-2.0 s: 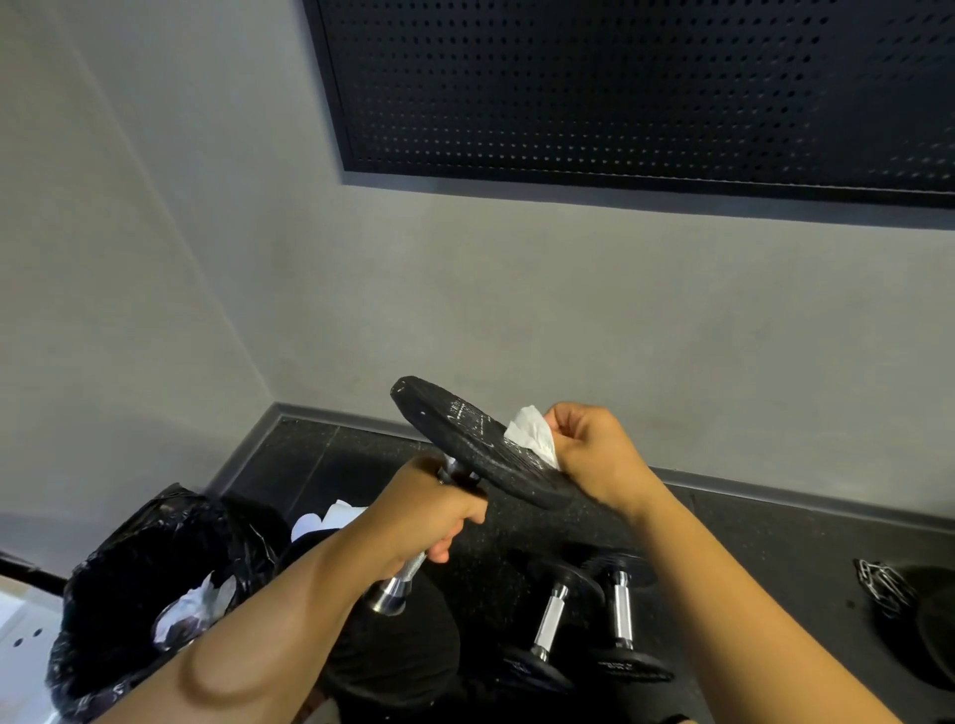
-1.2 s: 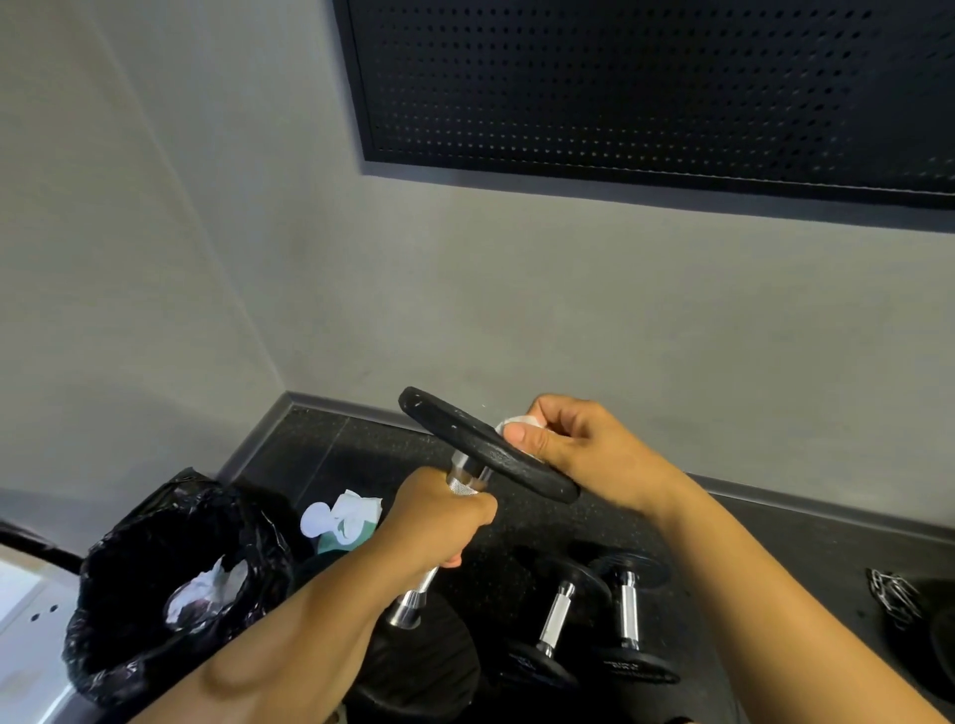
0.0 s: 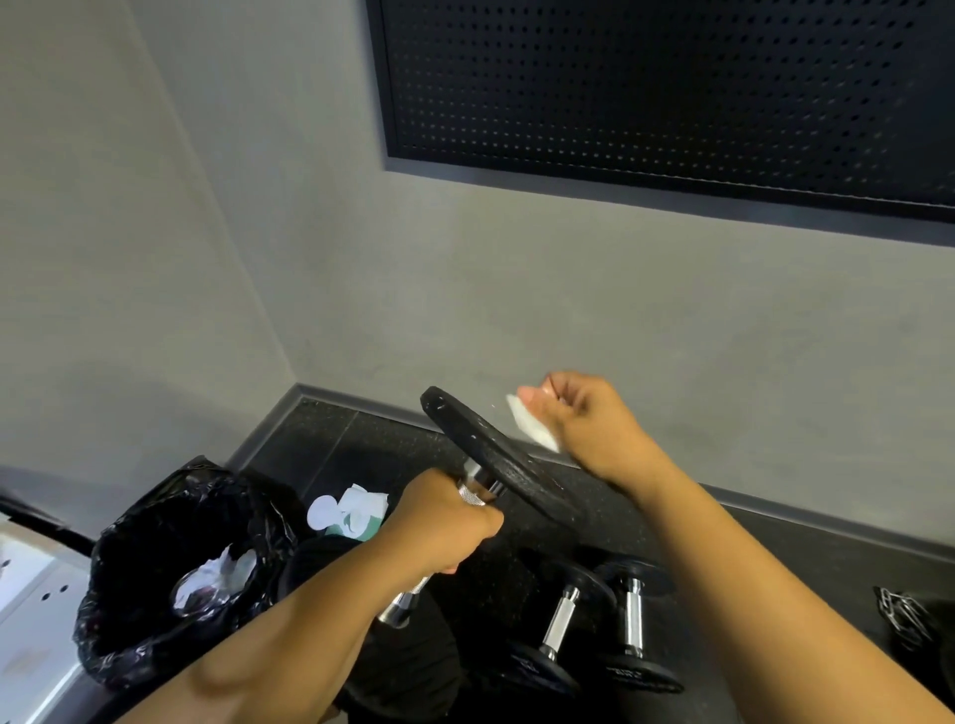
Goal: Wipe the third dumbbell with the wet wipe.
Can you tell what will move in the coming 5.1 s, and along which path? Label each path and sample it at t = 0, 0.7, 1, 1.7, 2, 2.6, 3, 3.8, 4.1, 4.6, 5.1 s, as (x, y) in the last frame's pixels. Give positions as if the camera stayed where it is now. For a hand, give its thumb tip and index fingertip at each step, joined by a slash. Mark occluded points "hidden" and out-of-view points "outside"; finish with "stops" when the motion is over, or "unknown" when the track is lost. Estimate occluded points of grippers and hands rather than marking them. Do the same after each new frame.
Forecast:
white wet wipe: (533, 422) (527, 433) (461, 440) (529, 445) (488, 403) (459, 417) (505, 398) (525, 419) (484, 412) (514, 451) (461, 405)
black dumbbell with chrome handle: (439, 546) (437, 550) (433, 556) (424, 551) (424, 546) (422, 552) (419, 542) (422, 547) (424, 545) (426, 540) (436, 544)
left hand: (491, 518)/(482, 521) (491, 527)/(481, 533) (495, 531)/(482, 537) (484, 523)/(465, 542) (476, 524)/(459, 537) (473, 528)/(461, 540) (475, 522)/(457, 531) (478, 522)/(460, 533) (482, 524)/(465, 532) (483, 511)/(467, 526) (499, 518)/(482, 531)
right hand: (516, 393)/(540, 420) (513, 404)/(540, 434) (427, 403)/(468, 416) (534, 418)/(554, 438) (468, 373)/(504, 403) (447, 398)/(482, 427) (503, 385)/(529, 428) (504, 410)/(509, 397) (471, 386)/(467, 386) (517, 450)/(513, 453) (448, 376)/(446, 389)

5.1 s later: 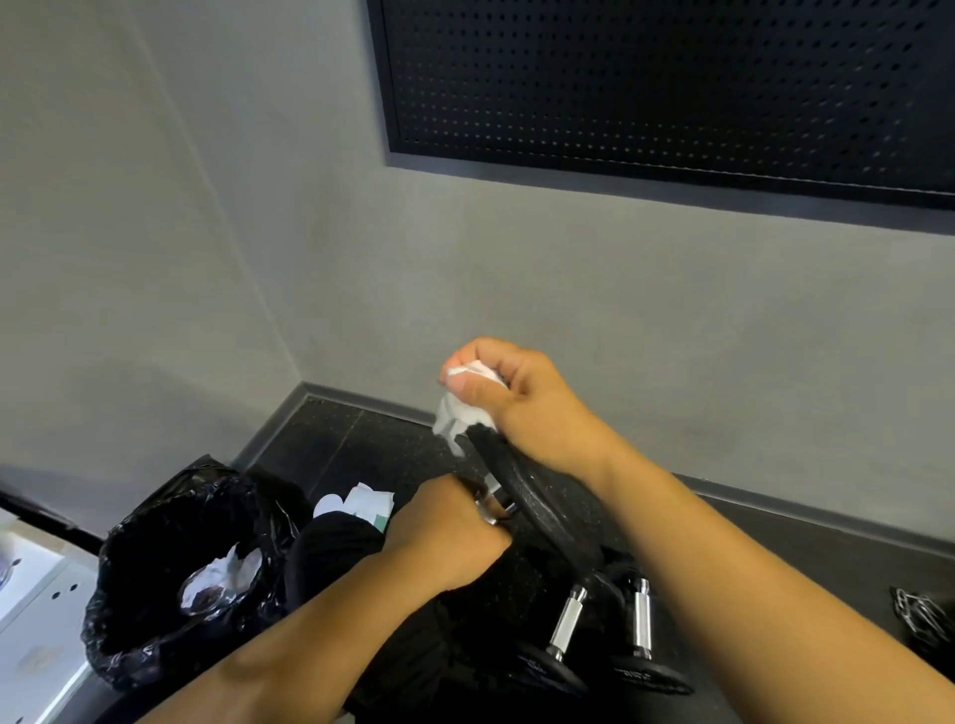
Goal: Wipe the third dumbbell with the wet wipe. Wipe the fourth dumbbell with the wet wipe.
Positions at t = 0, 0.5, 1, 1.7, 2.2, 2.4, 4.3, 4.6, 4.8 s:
white wet wipe: (464, 405) (522, 423) (588, 472) (521, 541) (498, 535) (492, 538) (560, 586) (599, 605) (603, 604)
black dumbbell with chrome handle: (440, 546) (448, 537) (459, 515) (482, 560) (482, 555) (480, 557) (471, 570) stops
left hand: (504, 519)/(487, 533) (515, 498)/(499, 517) (499, 481)/(488, 486) (506, 526)/(510, 543) (491, 534)/(499, 540) (491, 535)/(496, 540) unknown
right hand: (451, 375)/(448, 388) (531, 424)/(535, 449) (575, 471)/(563, 469) (501, 543)/(496, 553) (490, 538)/(483, 544) (489, 538)/(479, 549) (564, 570)/(555, 574) (602, 591)/(596, 595) (604, 586)/(596, 593)

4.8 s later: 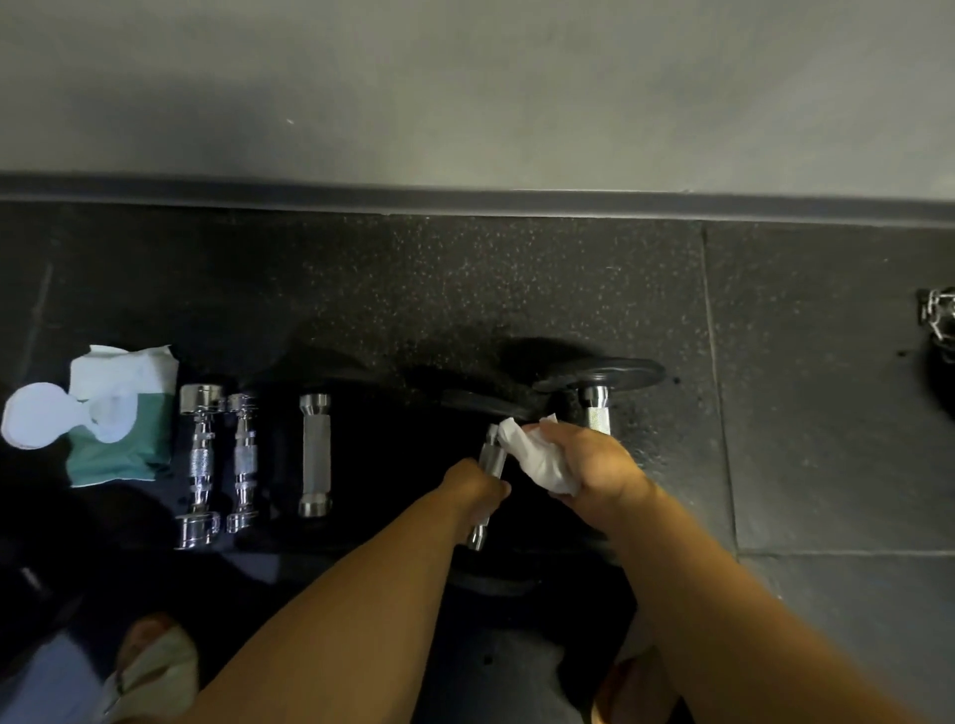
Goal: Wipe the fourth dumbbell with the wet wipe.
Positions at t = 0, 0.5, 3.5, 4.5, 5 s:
black dumbbell with chrome handle: (486, 487) (483, 453) hidden hidden hidden
left hand: (508, 482)/(487, 474) (508, 436)/(517, 451) unknown

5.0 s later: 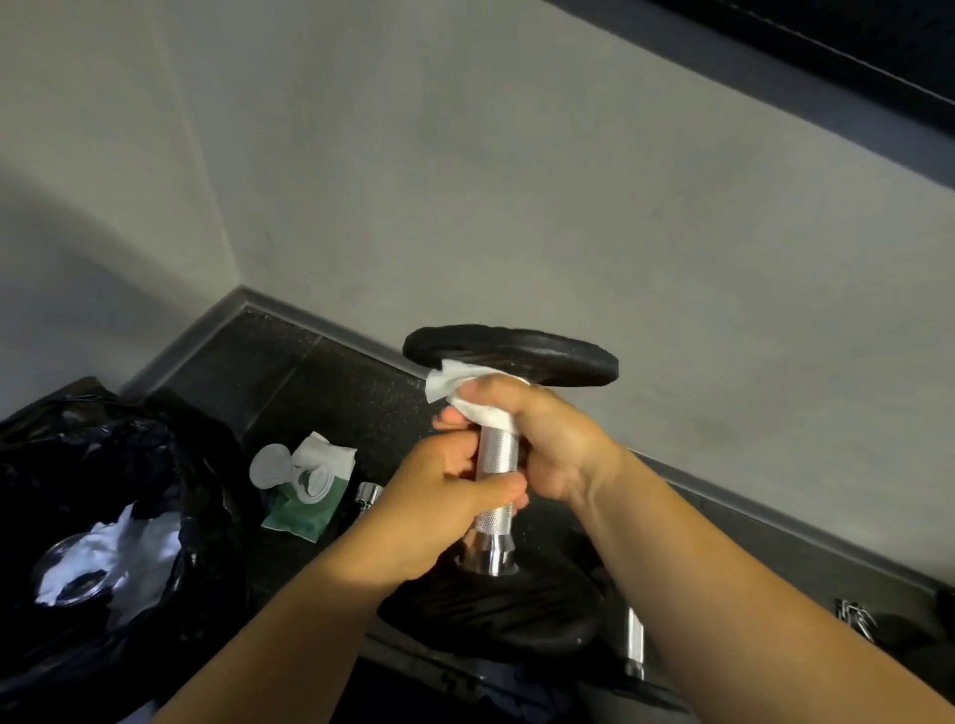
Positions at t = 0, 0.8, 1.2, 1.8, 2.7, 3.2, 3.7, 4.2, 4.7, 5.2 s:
white wet wipe: (473, 394) (492, 379) (540, 479) (479, 494) (465, 489) (460, 518) (473, 502) (468, 501) (503, 512) (512, 504)
black dumbbell with chrome handle: hidden (505, 472) (463, 435) (446, 424) (443, 419) (452, 441) (470, 421) (457, 438) (484, 445) (469, 457)
right hand: (451, 395)/(444, 406) (470, 400)/(441, 407) (516, 485)/(529, 453) (469, 485)/(483, 483) (438, 503)/(462, 508) (433, 502)/(451, 456) (473, 531)/(440, 508) (429, 541)/(430, 507) (475, 542)/(498, 525) (480, 530)/(481, 525)

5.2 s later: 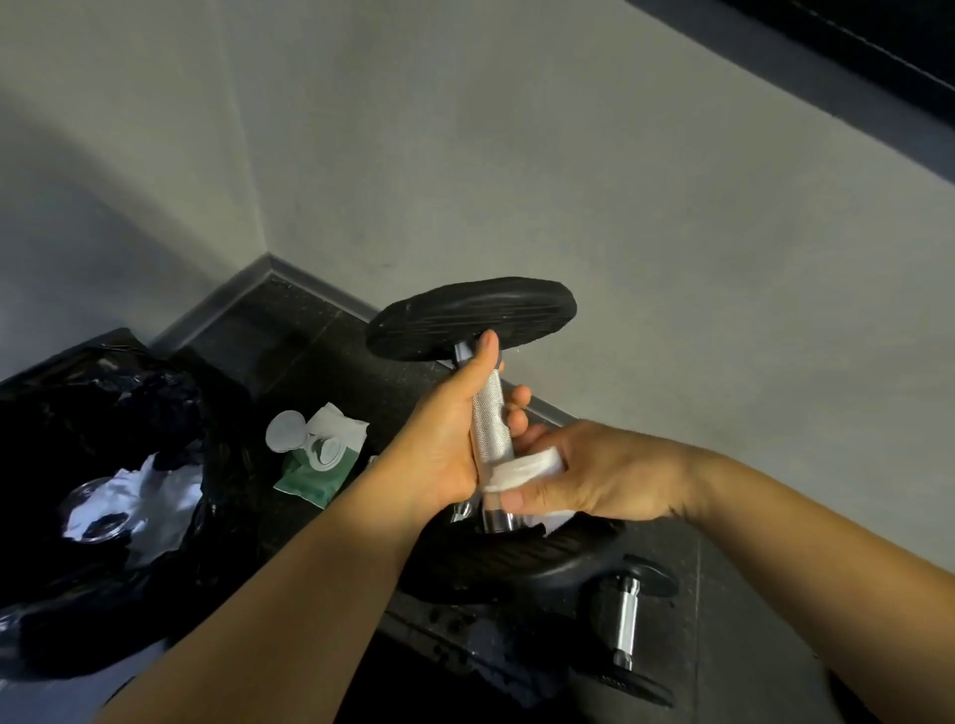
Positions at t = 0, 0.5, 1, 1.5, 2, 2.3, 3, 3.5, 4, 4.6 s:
white wet wipe: (530, 481) (480, 371) (458, 477) (468, 487) (460, 422) (514, 437) (608, 414) (787, 571) outside outside
black dumbbell with chrome handle: (491, 433) (465, 434) (457, 433) (455, 433) (463, 438) (463, 435) (511, 545) (662, 640) (820, 708) (872, 715)
left hand: (499, 330)/(509, 367) (456, 329)/(513, 348) (454, 329)/(482, 373) (449, 331)/(489, 367) (452, 337)/(503, 362) (457, 335)/(504, 367) (504, 429)/(545, 477) (672, 499)/(684, 544) (859, 520)/(871, 592) (896, 518)/(910, 580)
right hand: (498, 502)/(498, 499) (469, 354)/(473, 344) (464, 465)/(419, 445) (476, 489)/(431, 468) (464, 424)/(430, 402) (509, 437)/(491, 441) (600, 407)/(604, 365) (771, 580)/(800, 554) outside outside

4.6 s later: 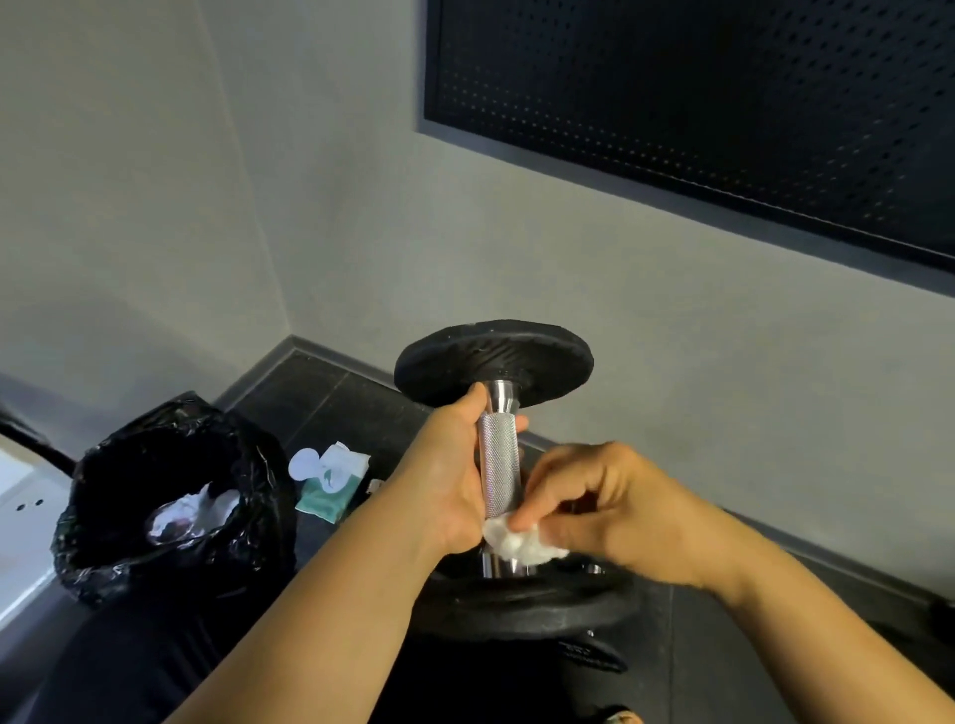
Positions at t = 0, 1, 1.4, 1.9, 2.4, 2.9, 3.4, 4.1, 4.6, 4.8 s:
white wet wipe: (519, 540) (528, 413) (531, 421) (551, 501) (537, 470) (593, 442) (547, 488) (552, 431) (607, 422) (586, 412)
black dumbbell with chrome handle: (501, 475) (519, 473) (517, 475) (505, 433) (508, 434) (492, 398) (473, 408) (491, 420) (457, 378) (464, 390)
left hand: (485, 383)/(534, 423) (508, 385)/(551, 414) (512, 384)/(551, 414) (539, 344)/(538, 374) (543, 332)/(540, 380) (531, 348)/(492, 325) (489, 325)/(477, 343) (537, 337)/(484, 372) (466, 292)/(454, 329) (484, 305)/(462, 343)
right hand: (532, 533)/(508, 524) (535, 419)/(526, 410) (533, 431)/(524, 421) (554, 484)/(541, 499) (532, 457)/(542, 471) (594, 434)/(601, 457) (544, 461)/(544, 453) (548, 432)/(548, 453) (599, 396)/(601, 423) (581, 400)/(590, 415)

